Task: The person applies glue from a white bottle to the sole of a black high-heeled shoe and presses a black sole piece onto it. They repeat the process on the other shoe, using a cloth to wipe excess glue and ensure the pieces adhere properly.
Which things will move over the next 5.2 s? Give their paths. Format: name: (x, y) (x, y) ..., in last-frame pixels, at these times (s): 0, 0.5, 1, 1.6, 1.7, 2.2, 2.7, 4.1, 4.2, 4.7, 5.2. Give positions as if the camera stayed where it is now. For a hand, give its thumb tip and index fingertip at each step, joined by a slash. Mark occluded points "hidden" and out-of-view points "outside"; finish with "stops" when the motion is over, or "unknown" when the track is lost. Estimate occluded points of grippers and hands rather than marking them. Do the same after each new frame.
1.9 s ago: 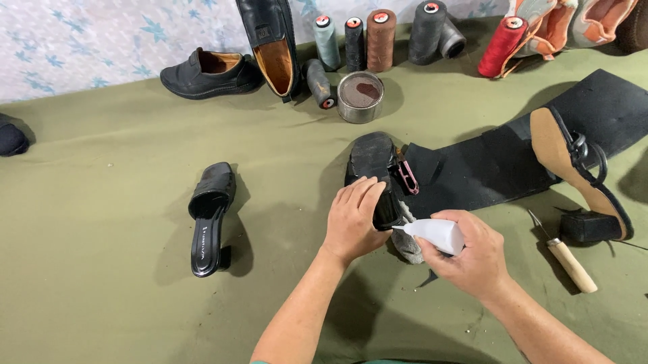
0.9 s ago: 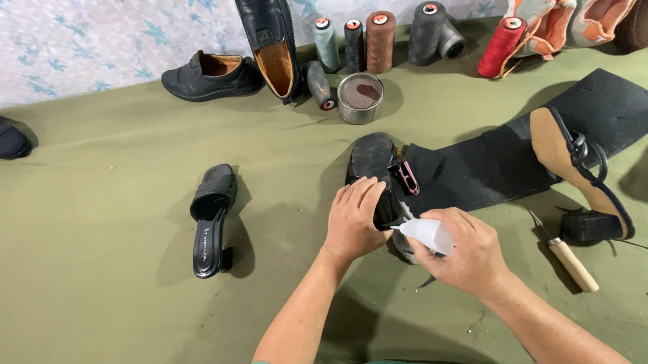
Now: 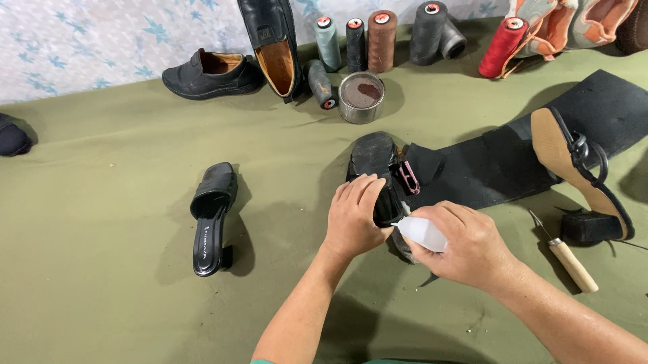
white glue bottle: (422, 233) (421, 236) (429, 231) (437, 202) (427, 207) (406, 210) (406, 208) (393, 202) (393, 202) (391, 202) (388, 208)
black high-heeled mule: (376, 175) (375, 175) (375, 174) (361, 178) (361, 179) (359, 179) (357, 179) (352, 178) stops
left hand: (388, 217)/(383, 180) (387, 218)/(381, 179) (385, 214)/(379, 178) (360, 224)/(341, 191) (361, 224)/(342, 191) (358, 225)/(338, 192) (365, 218)/(342, 190) (361, 217)/(334, 190) stops
right hand: (415, 233)/(416, 218) (411, 236)/(414, 221) (418, 231)/(424, 217) (423, 214)/(438, 191) (415, 218)/(424, 197) (392, 219)/(402, 199) (392, 218)/(402, 196) (379, 210)/(388, 190) (379, 210)/(387, 189) (378, 210)/(386, 189) (374, 214)/(382, 193)

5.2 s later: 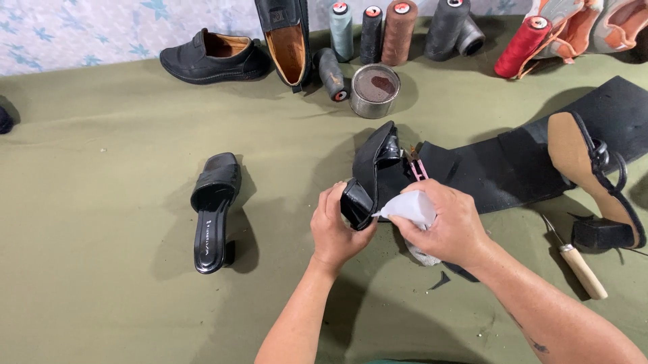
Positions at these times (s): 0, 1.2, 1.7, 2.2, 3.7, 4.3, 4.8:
white glue bottle: (410, 208) (408, 209) (404, 213) (403, 214) (402, 192) (401, 175) (397, 162)
left hand: (373, 218)/(349, 187) (372, 217)/(347, 187) (371, 219)/(345, 185) (370, 219)/(344, 186) (366, 216)/(335, 186) stops
right hand: (395, 214)/(405, 193) (395, 213)/(402, 193) (389, 217)/(398, 198) (389, 219)/(396, 200) (387, 200)/(397, 178) (388, 183)/(398, 161) (385, 171)/(397, 151)

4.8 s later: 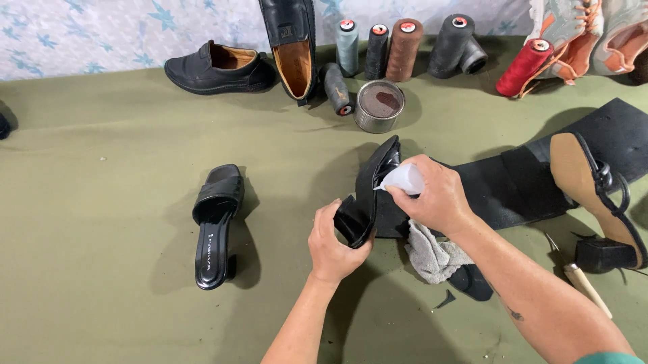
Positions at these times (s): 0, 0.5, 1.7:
white glue bottle: (403, 179) (424, 171) (496, 180)
left hand: (372, 233)/(341, 204) (370, 236)/(340, 204) (358, 243)/(335, 214)
right hand: (390, 187)/(403, 168) (410, 181)/(428, 166) (483, 184)/(499, 179)

